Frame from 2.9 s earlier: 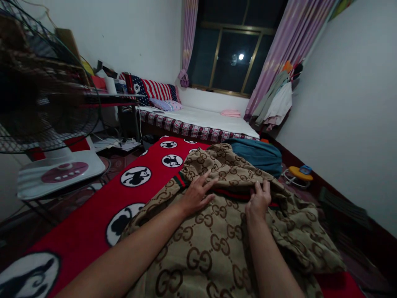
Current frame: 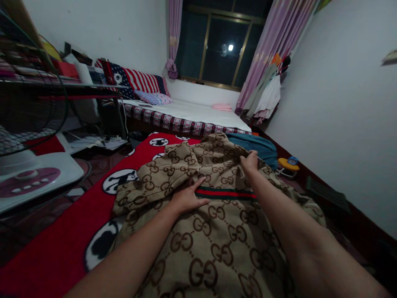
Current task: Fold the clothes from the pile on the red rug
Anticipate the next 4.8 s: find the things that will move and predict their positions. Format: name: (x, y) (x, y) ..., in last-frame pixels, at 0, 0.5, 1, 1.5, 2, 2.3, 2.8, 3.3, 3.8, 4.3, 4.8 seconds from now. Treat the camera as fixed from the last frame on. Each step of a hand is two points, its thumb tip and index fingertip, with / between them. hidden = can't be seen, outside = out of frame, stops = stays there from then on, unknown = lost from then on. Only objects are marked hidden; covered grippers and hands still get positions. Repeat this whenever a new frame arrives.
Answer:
beige monogram jacket with red-green stripe: (214, 211) (211, 213) (205, 207) (212, 206) (215, 217) (217, 215) (217, 218) (218, 221) (220, 228) (223, 227) (223, 232)
right hand: (242, 156)/(249, 151) (203, 168)/(206, 169) (199, 160)/(200, 159) (199, 166)/(200, 157) (209, 185)/(209, 175) (206, 184)/(209, 175) (205, 180)/(212, 174) (201, 194)/(201, 183) (207, 195)/(200, 189) (198, 205)/(191, 197) (198, 200)/(191, 196)

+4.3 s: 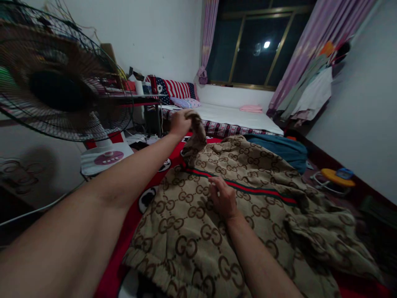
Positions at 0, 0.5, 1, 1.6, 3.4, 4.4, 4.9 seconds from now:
beige monogram jacket with red-green stripe: (233, 209) (231, 211) (233, 213) (249, 212) (239, 191) (246, 199) (251, 206)
left hand: (193, 125)/(197, 117) (184, 179)/(182, 165) (174, 197)/(176, 183) (231, 203)/(231, 201) (228, 192)/(229, 183) (231, 195)/(224, 180) (230, 194)/(224, 180)
right hand: (212, 186)/(208, 180) (213, 183)/(207, 179) (224, 165)/(218, 161) (249, 182)/(242, 176) (229, 136)/(230, 136) (214, 153)/(218, 146) unknown

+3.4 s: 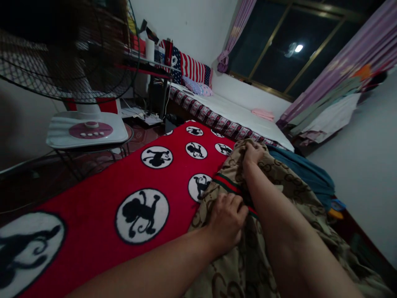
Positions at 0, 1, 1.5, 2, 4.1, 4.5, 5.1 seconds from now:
beige monogram jacket with red-green stripe: (254, 219) (262, 234) (270, 249) (268, 246) (278, 262) (288, 270) (274, 259)
left hand: (244, 222)/(247, 209) (245, 224)/(237, 199) (244, 223)/(236, 199) (242, 221)/(236, 199) (240, 210)/(244, 195) (241, 206)/(242, 196) (224, 183)/(226, 181)
right hand: (252, 142)/(251, 142) (229, 159)/(234, 151) unknown

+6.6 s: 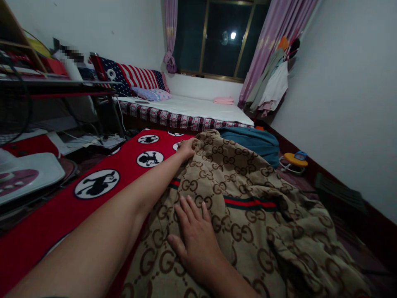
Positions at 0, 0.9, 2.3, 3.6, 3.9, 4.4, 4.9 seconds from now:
beige monogram jacket with red-green stripe: (226, 215) (224, 234) (220, 276) (210, 263) (195, 255) (189, 230) (194, 222)
left hand: (196, 154)/(198, 144) (202, 186)/(202, 176) (213, 231)/(212, 228) (189, 166)/(198, 164) (162, 143)/(171, 140) (168, 178)/(170, 179) (212, 196)/(213, 198)
right hand: (170, 238)/(173, 207) (177, 239)/(173, 242) (314, 115)/(312, 123) outside/(295, 270) outside/(210, 291) (191, 260)/(195, 226) (229, 235)/(221, 228)

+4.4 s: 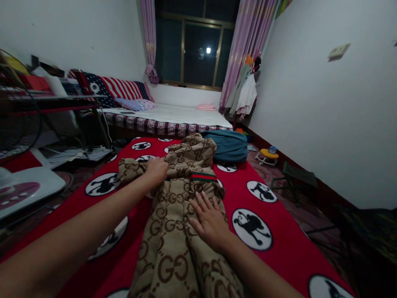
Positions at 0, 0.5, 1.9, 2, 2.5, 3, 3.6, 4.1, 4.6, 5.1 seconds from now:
beige monogram jacket with red-green stripe: (185, 205) (188, 198) (181, 191) (181, 189) (183, 193) (187, 197) (184, 204) (183, 202) (180, 231) (190, 221)
left hand: (165, 172)/(166, 173) (199, 180)/(201, 182) (172, 155)/(169, 155) (169, 155)/(167, 156) (185, 172)/(187, 163) (186, 178)/(191, 169) (179, 182)/(188, 178) (121, 173)/(126, 168) (171, 149)/(166, 151) (175, 203)/(179, 197)
right hand: (188, 221)/(189, 201) (211, 197)/(206, 196) (203, 153)/(200, 151) (205, 153)/(204, 149) (200, 158)/(206, 153) unknown

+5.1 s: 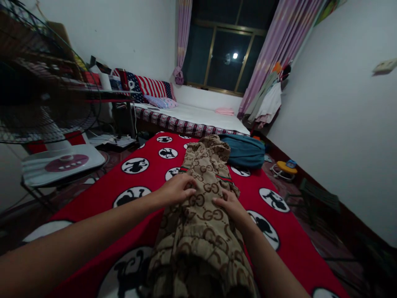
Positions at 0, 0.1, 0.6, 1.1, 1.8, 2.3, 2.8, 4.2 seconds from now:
beige monogram jacket with red-green stripe: (205, 207) (203, 205) (205, 193) (207, 188) (209, 188) (209, 185) (208, 185) (202, 201)
left hand: (194, 190)/(197, 186) (198, 176)/(201, 171) (209, 186)/(211, 176) (208, 187)/(209, 175) (196, 176)/(200, 174) (195, 183)/(203, 180) (193, 182)/(200, 176) (158, 212)/(185, 201)
right hand: (213, 196)/(211, 189) (215, 196)/(212, 185) (226, 201)/(228, 202) (220, 153)/(216, 148) (226, 155)/(225, 152) (224, 143)/(230, 144) (217, 146)/(218, 140) (240, 219)/(225, 203)

